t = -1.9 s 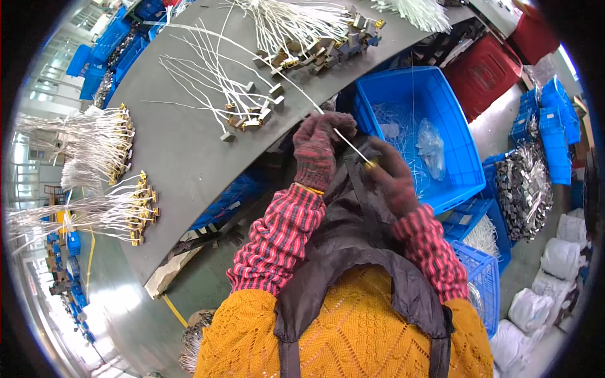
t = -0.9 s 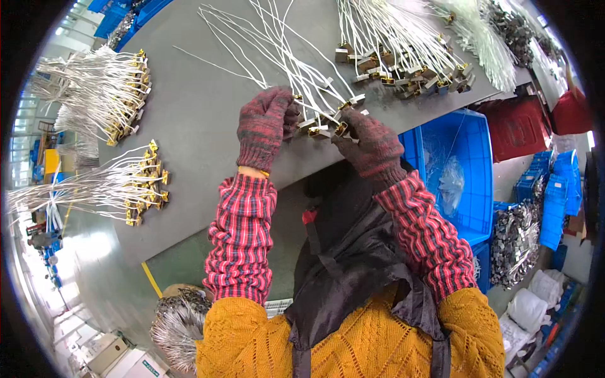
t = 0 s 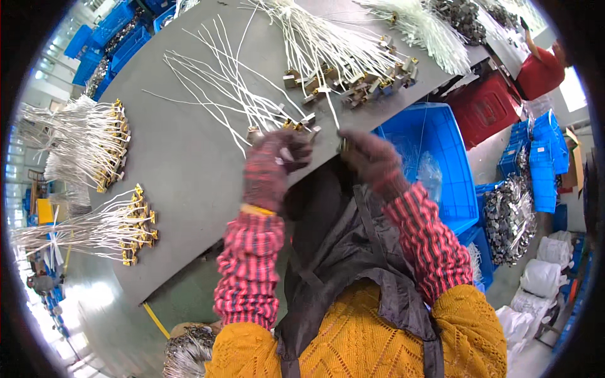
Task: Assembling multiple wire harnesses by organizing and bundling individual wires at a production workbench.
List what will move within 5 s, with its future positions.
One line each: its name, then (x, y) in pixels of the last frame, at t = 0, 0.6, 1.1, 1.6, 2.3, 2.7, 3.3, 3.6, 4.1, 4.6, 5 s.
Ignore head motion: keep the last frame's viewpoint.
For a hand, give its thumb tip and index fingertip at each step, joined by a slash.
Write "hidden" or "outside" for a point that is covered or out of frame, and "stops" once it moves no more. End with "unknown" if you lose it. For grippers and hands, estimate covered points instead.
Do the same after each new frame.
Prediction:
white wire with brass end: (321, 76) (386, 183) (378, 184) (328, 135) (304, 173) (318, 166) (271, 139) (248, 113) hidden hidden hidden
white wire with brass end: hidden hidden hidden hidden hidden hidden hidden hidden (330, 86) (388, 187) (383, 183)
left hand: (280, 135)/(290, 133) (317, 124)/(329, 123) (283, 113)/(295, 110) (346, 147)/(358, 151) (246, 121)/(259, 123) (275, 118)/(283, 114) (305, 159)/(322, 157) (275, 128)/(285, 132) (290, 139)/(304, 137) (338, 129)/(347, 131) (300, 117)/(309, 114)
right hand: (344, 152)/(340, 136) (444, 272)/(444, 267) (447, 275)/(449, 270) (400, 223)/(401, 204) (361, 228)/(360, 214) (383, 243)/(378, 234) (337, 202)/(353, 163) (311, 162)/(319, 127) (342, 157)/(337, 145) (442, 266)/(442, 259) (448, 277)/(449, 271)

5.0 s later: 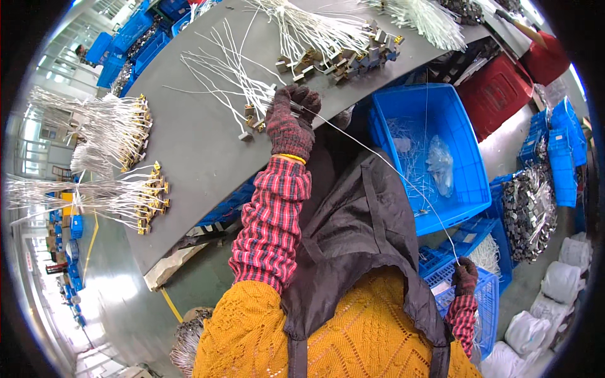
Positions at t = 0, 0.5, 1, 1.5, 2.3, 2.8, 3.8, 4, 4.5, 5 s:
white wire with brass end: (376, 155) (372, 157) (364, 155) (344, 136) (325, 136) (327, 132) hidden hidden hidden hidden
white wire with brass end: hidden hidden hidden hidden hidden hidden hidden hidden (313, 69) (381, 152)
left hand: (284, 91)/(293, 88) (283, 93)/(292, 91) (288, 94)/(295, 93) (259, 95)/(268, 90) (286, 100)/(298, 101) (288, 101)/(297, 100) (237, 94)/(242, 100) (233, 92)/(243, 95) (328, 106)/(335, 106) (301, 93)/(308, 89)
right hand: (459, 266)/(461, 259) (455, 268)/(456, 261) (449, 263)/(449, 256) (435, 235)/(430, 230) (411, 201)/(407, 194) (421, 213)/(417, 207) (329, 84)/(327, 61) (352, 56)/(349, 47) (347, 158)/(342, 143) (452, 263)/(452, 255)

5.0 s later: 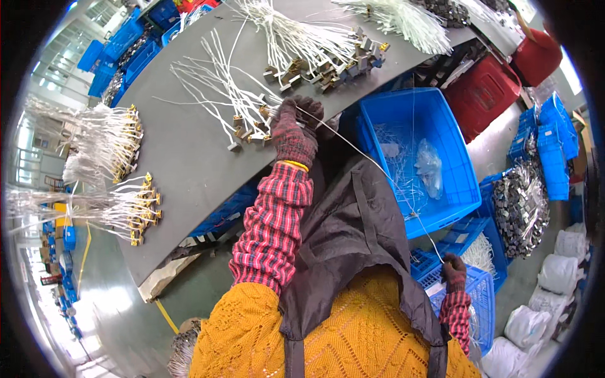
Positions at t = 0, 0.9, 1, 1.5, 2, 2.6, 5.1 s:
white wire with brass end: (369, 158) (303, 107) (276, 101) (251, 103) hidden hidden hidden
white wire with brass end: hidden hidden hidden hidden (324, 51) (328, 113) hidden
left hand: (288, 102)/(295, 99) (331, 126)/(341, 131) (311, 122)/(324, 123) (278, 121)/(287, 124) (284, 120)/(291, 118) (335, 104)/(338, 101) (329, 106)/(340, 107)
right hand: (444, 263)/(445, 256) (375, 183)/(380, 161) (351, 163)/(357, 136) (301, 135)/(305, 105) (359, 101)/(359, 87) (395, 210)/(394, 199) (431, 252)/(430, 246)

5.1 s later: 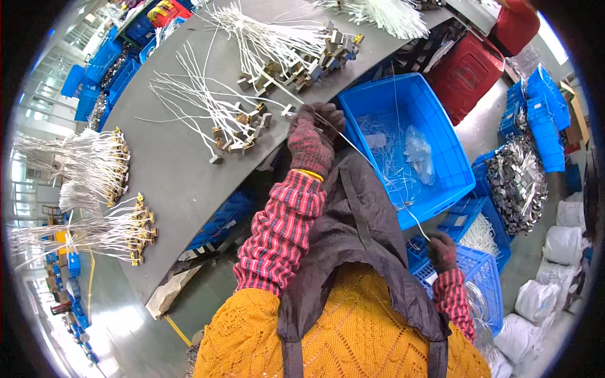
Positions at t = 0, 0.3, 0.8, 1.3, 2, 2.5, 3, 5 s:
white wire with brass end: (348, 142) (360, 157) (344, 145) (255, 121) hidden hidden hidden hidden
white wire with brass end: hidden hidden hidden hidden hidden (340, 133) (359, 141) hidden
left hand: (305, 107)/(316, 105) (258, 102)/(273, 96) (290, 109)/(304, 109) (267, 120)/(285, 118) (207, 117)/(215, 119) (312, 110)/(323, 110) (257, 94)/(269, 90) (257, 119)/(265, 117)
right hand: (428, 240)/(427, 234) (447, 257)/(447, 251) (439, 243)/(437, 238) (339, 172)/(338, 150) (317, 85)/(319, 67) (409, 226)/(407, 220) (443, 255)/(443, 249) (303, 111)/(294, 103)

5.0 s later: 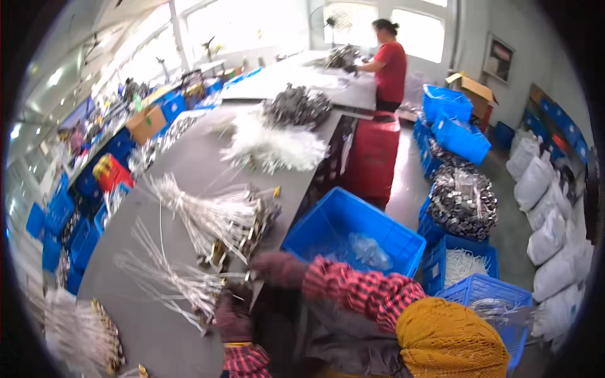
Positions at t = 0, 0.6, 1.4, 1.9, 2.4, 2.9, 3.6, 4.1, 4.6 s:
white wire with brass end: hidden (300, 284) (316, 283) (320, 287) (318, 289) (313, 289) (312, 287) (287, 280) (292, 282)
left hand: (226, 293)/(231, 289) (251, 264)/(255, 263) (214, 267)/(220, 262) (211, 272)/(217, 267) (216, 272)/(216, 263) (208, 272)/(211, 266) (210, 267)/(212, 260) (196, 273)/(203, 263) (205, 269)/(208, 262)
right hand: (258, 275)/(249, 271) (400, 301)/(396, 298) (430, 301)/(426, 299) (425, 307)/(423, 304) (424, 310)/(422, 304) (422, 307)/(419, 307) (424, 306)/(420, 305) (430, 300)/(428, 298) (430, 304)/(428, 303)

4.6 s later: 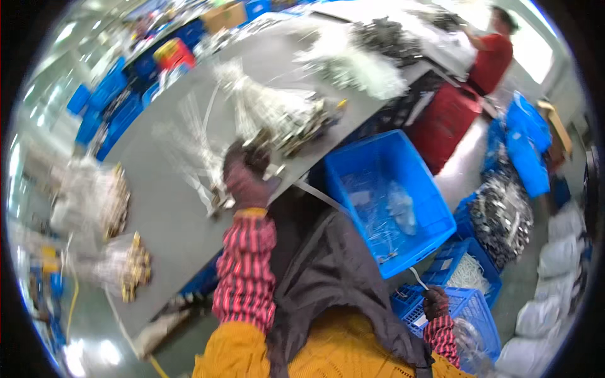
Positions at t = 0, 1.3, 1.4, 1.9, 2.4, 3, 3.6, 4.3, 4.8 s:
white wire with brass end: (321, 196) (287, 155) (297, 154) (398, 167) (218, 148) (178, 172) hidden hidden hidden
bunch of white wires with brass ends: (203, 161) (203, 161) (203, 161) (203, 161) (203, 161) (203, 161) (210, 157) (113, 107) (155, 138)
left hand: (241, 146)/(246, 142) (330, 187)/(345, 192) (341, 191)/(354, 198) (378, 196)/(373, 191) (254, 171)/(265, 168) (192, 189)/(196, 191) (232, 176)/(232, 178) (98, 81)/(92, 81) (154, 84)/(141, 69)
right hand: (429, 292)/(428, 289) (362, 226)/(366, 207) (362, 223)/(369, 201) (407, 240)/(400, 233) (300, 204)/(295, 196) (228, 147)/(235, 136) (214, 169)/(224, 173) (145, 132)/(142, 123) (167, 131)/(172, 120)

